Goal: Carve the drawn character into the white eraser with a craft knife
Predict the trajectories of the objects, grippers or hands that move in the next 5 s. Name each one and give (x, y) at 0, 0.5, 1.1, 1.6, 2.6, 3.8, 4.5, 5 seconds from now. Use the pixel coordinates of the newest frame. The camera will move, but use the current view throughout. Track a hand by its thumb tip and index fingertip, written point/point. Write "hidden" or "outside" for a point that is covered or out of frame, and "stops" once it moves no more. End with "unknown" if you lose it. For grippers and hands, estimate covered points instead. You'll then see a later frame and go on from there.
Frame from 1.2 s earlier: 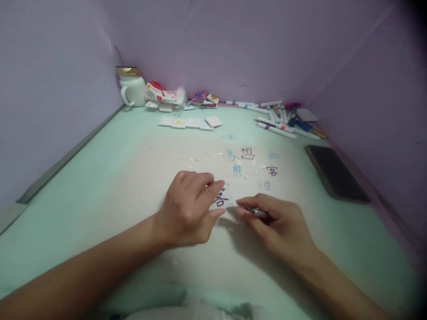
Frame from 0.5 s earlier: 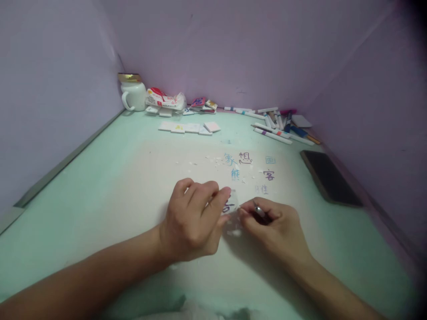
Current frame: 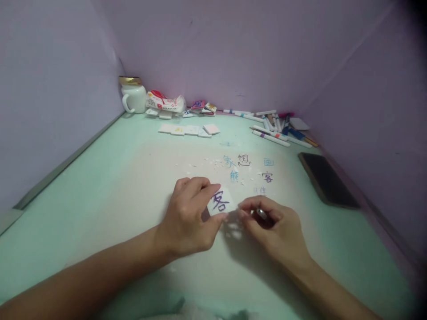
white eraser with purple character: (221, 201) (222, 203) (213, 201) (215, 206) (214, 210) (215, 209) (220, 211) (224, 215)
silver craft knife: (261, 214) (255, 233) (258, 220) (250, 210) (242, 220) (246, 221) (258, 196) (285, 209)
left hand: (223, 209)/(220, 189) (224, 212)/(225, 193) (217, 211)/(218, 194) (211, 217)/(214, 199) (214, 219)/(216, 200) (213, 219)/(217, 200) (222, 226)/(220, 200) (219, 229)/(226, 205)
right hand: (243, 212)/(239, 211) (253, 219)/(237, 219) (254, 216)/(245, 219) (249, 211)/(250, 215) (240, 217)/(239, 220) (240, 218)/(242, 224) (264, 208)/(258, 209) (259, 208)/(249, 206)

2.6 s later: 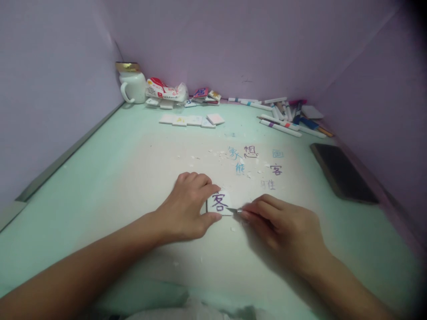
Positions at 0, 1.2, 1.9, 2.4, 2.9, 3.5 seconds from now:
white eraser with purple character: (219, 204) (219, 203) (225, 204) (228, 209) stops
silver craft knife: (248, 214) (253, 215) (268, 189) (300, 205) (288, 210) (286, 207)
left hand: (218, 213)/(221, 194) (218, 213)/(222, 193) (226, 220)/(225, 193) (224, 223)/(231, 199) stops
right hand: (247, 212)/(244, 214) (246, 212)/(249, 218) (274, 202)/(267, 204) (269, 203)/(257, 200) (249, 207)/(251, 213) (251, 206)/(248, 213)

